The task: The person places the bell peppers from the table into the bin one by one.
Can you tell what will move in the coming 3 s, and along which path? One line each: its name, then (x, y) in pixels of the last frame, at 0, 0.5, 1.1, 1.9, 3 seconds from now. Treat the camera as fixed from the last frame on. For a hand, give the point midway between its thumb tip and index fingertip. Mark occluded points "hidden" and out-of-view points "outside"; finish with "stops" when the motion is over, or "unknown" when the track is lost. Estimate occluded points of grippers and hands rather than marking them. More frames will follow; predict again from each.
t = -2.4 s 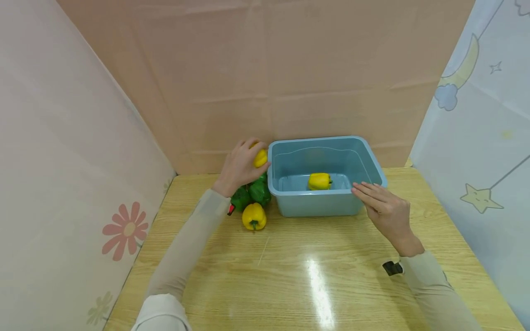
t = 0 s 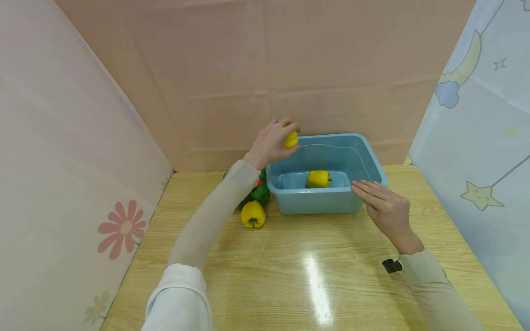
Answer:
yellow bell pepper: (290, 139) (296, 137) (302, 137) (317, 134) (322, 138)
left hand: (304, 139) (311, 136) (317, 136) (331, 133) (336, 138)

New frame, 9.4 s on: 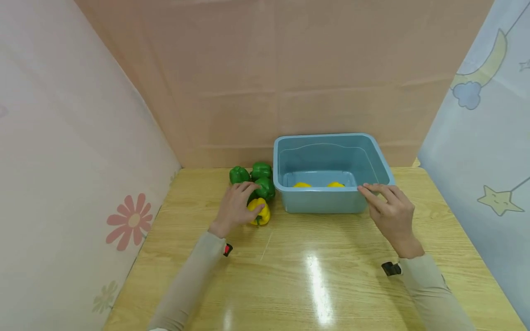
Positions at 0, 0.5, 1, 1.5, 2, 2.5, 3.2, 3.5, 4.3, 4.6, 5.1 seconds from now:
yellow bell pepper: (259, 212) (261, 211) (263, 211) (264, 214) (265, 218) (265, 219) (265, 217) (265, 215) (259, 203) (256, 196) (253, 186)
left hand: (265, 197) (269, 205) (273, 211) (273, 214) (274, 220) (274, 223) (275, 221) (274, 217) (269, 205) (266, 198) (263, 187)

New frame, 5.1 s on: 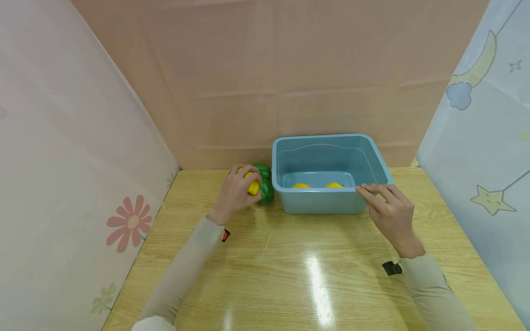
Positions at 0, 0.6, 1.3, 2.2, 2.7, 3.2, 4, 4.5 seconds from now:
yellow bell pepper: (253, 187) (254, 177) (260, 167) (272, 156) (278, 152) (284, 146) (296, 138) (306, 136)
left hand: (263, 188) (266, 177) (273, 167) (285, 158) (291, 155) (298, 149) (310, 140) (321, 138)

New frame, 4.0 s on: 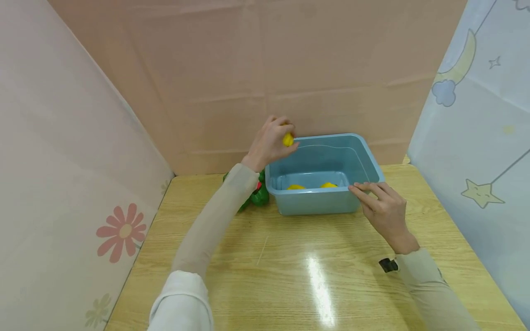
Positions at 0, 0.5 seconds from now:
left hand: (301, 141) (311, 139)

